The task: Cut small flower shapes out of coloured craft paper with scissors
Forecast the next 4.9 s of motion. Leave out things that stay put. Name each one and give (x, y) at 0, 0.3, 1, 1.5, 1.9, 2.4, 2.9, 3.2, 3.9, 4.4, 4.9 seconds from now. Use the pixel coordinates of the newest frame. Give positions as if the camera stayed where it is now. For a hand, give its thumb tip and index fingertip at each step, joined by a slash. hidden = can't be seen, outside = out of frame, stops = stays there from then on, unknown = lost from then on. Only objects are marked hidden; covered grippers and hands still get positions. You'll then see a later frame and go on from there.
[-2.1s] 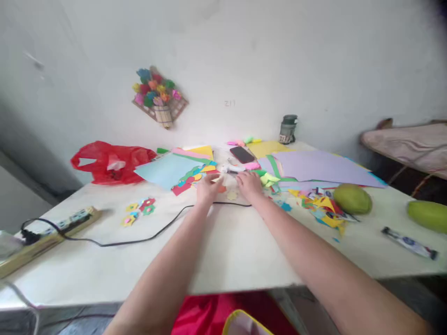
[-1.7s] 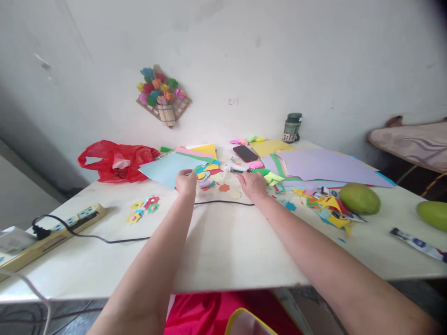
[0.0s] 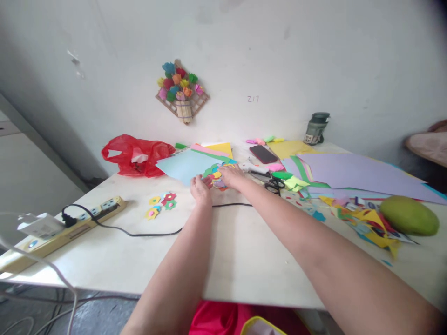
small yellow paper piece: hidden hidden hidden hidden (228, 169) (249, 171) (250, 178) (248, 180) (243, 185) (241, 181) (234, 176)
left hand: (199, 177)/(202, 176) (197, 177)/(202, 176) (198, 175)/(204, 174) (197, 176)/(204, 175) (217, 172)/(222, 177) (234, 184)/(236, 188) (228, 179)/(230, 183) (230, 177)/(230, 181) (244, 183)/(239, 187) (241, 180)/(236, 184) (235, 174)/(226, 178)
right hand: (220, 177)/(217, 173) (217, 180)/(219, 178) (223, 176)/(221, 177) (221, 173)/(222, 175) (227, 170)/(230, 174) (254, 174)/(248, 168) (250, 172)/(248, 173) (248, 174)/(248, 172) (241, 178)/(242, 178) (242, 179)/(245, 182) (253, 174)/(254, 178)

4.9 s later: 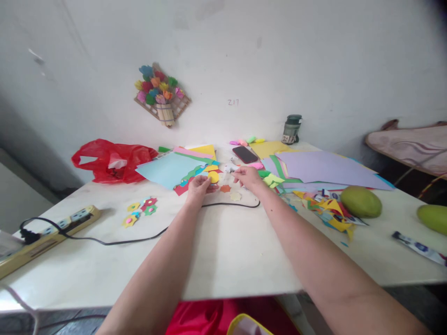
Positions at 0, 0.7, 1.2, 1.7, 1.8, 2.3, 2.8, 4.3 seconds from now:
small yellow paper piece: (214, 177) (213, 178) (211, 178) (211, 178) (211, 179) (215, 181) (214, 184) (219, 184)
orange paper flower cutout: (225, 188) (225, 188) (223, 189) (221, 188) (221, 188) (222, 172) (216, 179) (221, 183)
left hand: (214, 175)/(207, 180) (214, 176)/(208, 178) (213, 177)/(210, 179) (212, 176)/(210, 178) (212, 177)/(210, 179) (216, 178)/(214, 181) (214, 175)/(216, 179) (226, 186)/(217, 185)
right hand: (233, 174)/(234, 178) (226, 191)/(227, 192) (227, 189)/(227, 192) (226, 187)/(226, 190) (226, 187)/(227, 190) (227, 173)/(225, 176) (221, 184)/(219, 187) (221, 181)/(225, 183)

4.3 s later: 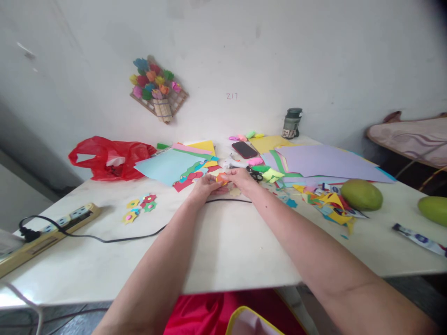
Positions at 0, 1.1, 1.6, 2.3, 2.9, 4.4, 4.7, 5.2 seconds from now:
right hand: (220, 177)/(224, 179) (221, 178)/(227, 180) (220, 178)/(227, 180) (221, 174)/(224, 180) (222, 178)/(225, 180) (226, 171)/(227, 177) (227, 167)/(232, 178) (221, 177)/(227, 181)

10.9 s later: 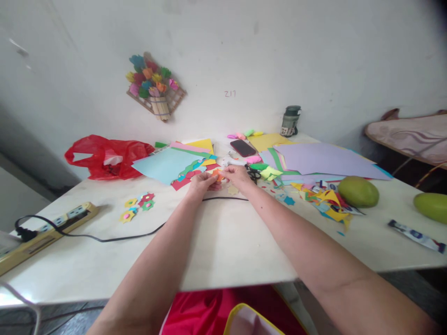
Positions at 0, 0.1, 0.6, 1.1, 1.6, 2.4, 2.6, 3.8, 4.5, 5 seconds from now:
small yellow paper piece: (215, 174) (215, 174) (215, 174) (216, 173) (216, 174) (218, 181) (218, 182) (219, 186) stops
orange paper flower cutout: (218, 176) (218, 176) (218, 176) (218, 176) (218, 176) (219, 180) (219, 181) (219, 185) stops
left hand: (221, 175)/(216, 180) (221, 175)/(215, 180) (221, 174)/(214, 181) (221, 174)/(214, 181) (220, 175)/(216, 180) (220, 177)/(214, 181) (220, 179)/(214, 183) (216, 184)/(217, 186) stops
right hand: (217, 171)/(222, 175) (217, 171)/(222, 175) (218, 170)/(222, 175) (218, 171)/(222, 175) (218, 173)/(222, 176) (231, 169)/(231, 173) (241, 168)/(239, 170) (261, 166)/(258, 165) (260, 169)/(258, 165) (228, 169)/(229, 168)

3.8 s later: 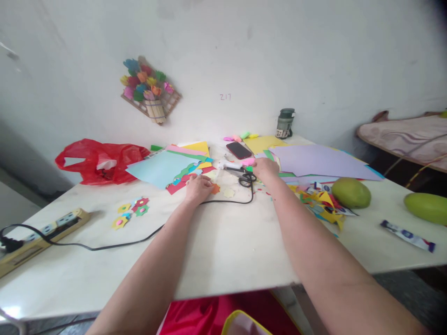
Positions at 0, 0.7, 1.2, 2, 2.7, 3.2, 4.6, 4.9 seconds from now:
black pen: hidden hidden (233, 155) (222, 177) (220, 179) hidden (224, 167) (222, 167)
left hand: (212, 188)/(213, 190) (211, 186)/(212, 190) (209, 187)/(210, 189) (211, 188)/(209, 190) (210, 188)/(211, 188) (211, 189)/(212, 191) (219, 197)/(214, 195) (220, 198)/(215, 193)
right hand: (257, 169)/(254, 168) (256, 172)/(254, 168) (223, 173)/(224, 171) (216, 184)/(214, 185) (215, 185)/(213, 186) unknown

